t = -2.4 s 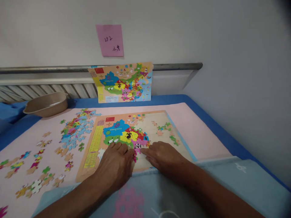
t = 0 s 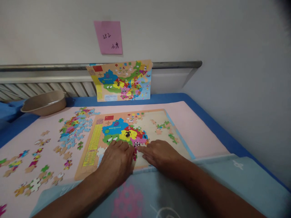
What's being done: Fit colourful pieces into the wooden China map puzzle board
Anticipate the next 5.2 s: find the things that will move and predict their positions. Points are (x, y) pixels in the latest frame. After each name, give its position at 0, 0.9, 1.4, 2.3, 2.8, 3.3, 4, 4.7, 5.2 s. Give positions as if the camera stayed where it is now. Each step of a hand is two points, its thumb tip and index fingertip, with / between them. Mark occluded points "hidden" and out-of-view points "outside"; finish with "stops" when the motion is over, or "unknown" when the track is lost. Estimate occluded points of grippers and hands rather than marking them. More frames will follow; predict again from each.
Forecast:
left hand: (130, 157)/(131, 155) (131, 155)/(132, 155) (131, 156)/(131, 156) (131, 156)/(132, 155) (130, 155)/(132, 156) (132, 152)/(133, 154) (130, 150)/(131, 153) stops

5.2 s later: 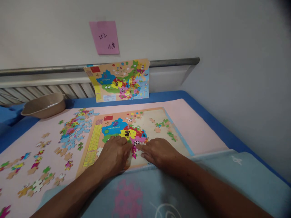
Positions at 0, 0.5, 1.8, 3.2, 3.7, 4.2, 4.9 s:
left hand: (128, 148)/(128, 154) (126, 149)/(128, 154) (128, 151)/(129, 152) (128, 151)/(131, 150) (127, 152)/(130, 152) (126, 154)/(128, 154) (128, 149)/(126, 155)

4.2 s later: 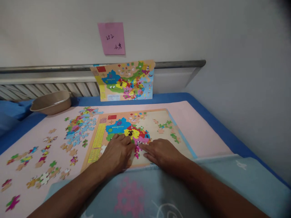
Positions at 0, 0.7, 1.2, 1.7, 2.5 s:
left hand: (129, 153)/(131, 153) (131, 148)/(129, 154) (131, 143)/(131, 149) stops
right hand: (144, 154)/(140, 148) (145, 154)/(140, 148) (144, 154)/(141, 149) (147, 147)/(148, 142) (152, 143)/(153, 144)

